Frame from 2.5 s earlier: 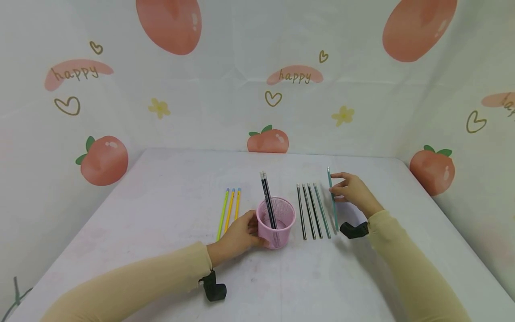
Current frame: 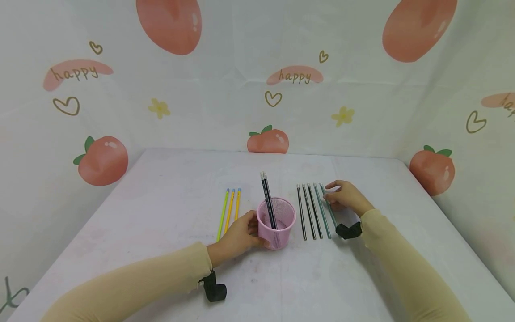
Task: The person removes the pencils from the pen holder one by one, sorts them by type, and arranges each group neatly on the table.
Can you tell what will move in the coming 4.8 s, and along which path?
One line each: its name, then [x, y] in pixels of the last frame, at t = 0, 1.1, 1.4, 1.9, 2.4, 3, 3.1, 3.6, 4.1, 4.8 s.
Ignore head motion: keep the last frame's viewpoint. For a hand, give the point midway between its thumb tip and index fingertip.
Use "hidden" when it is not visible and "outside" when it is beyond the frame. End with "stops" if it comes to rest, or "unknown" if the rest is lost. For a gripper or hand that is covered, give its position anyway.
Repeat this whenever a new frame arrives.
dark navy pencil: [270, 205] [270, 205] [270, 205] [270, 205] [271, 205] [274, 202] [275, 199] [293, 176] [324, 164] [341, 180]
right hand: [323, 193] [281, 183] [273, 186] [268, 190] [266, 193] [270, 191] [271, 189] [294, 165] [328, 148] [341, 160]

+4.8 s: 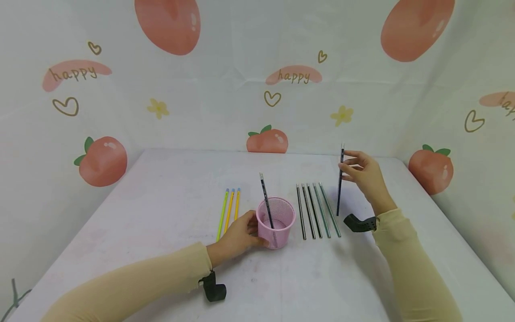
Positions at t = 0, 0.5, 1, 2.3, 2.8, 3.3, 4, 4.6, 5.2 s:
dark navy pencil: [340, 180] [340, 196] [339, 207] stops
right hand: [340, 159] [335, 179] [332, 190] [329, 193] [329, 193] [329, 186] [290, 167] [265, 183] [261, 192]

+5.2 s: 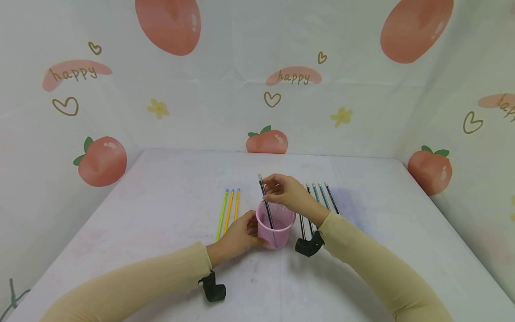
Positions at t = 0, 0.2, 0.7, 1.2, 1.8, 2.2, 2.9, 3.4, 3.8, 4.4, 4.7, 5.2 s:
dark navy pencil: [267, 206] [267, 206] [267, 203] [275, 188] [309, 160] [337, 158] [351, 184] [349, 204] [348, 208] stops
right hand: [261, 192] [259, 194] [260, 191] [270, 174] [314, 135] [341, 134] [349, 163] [342, 183] [340, 189] [337, 192] stops

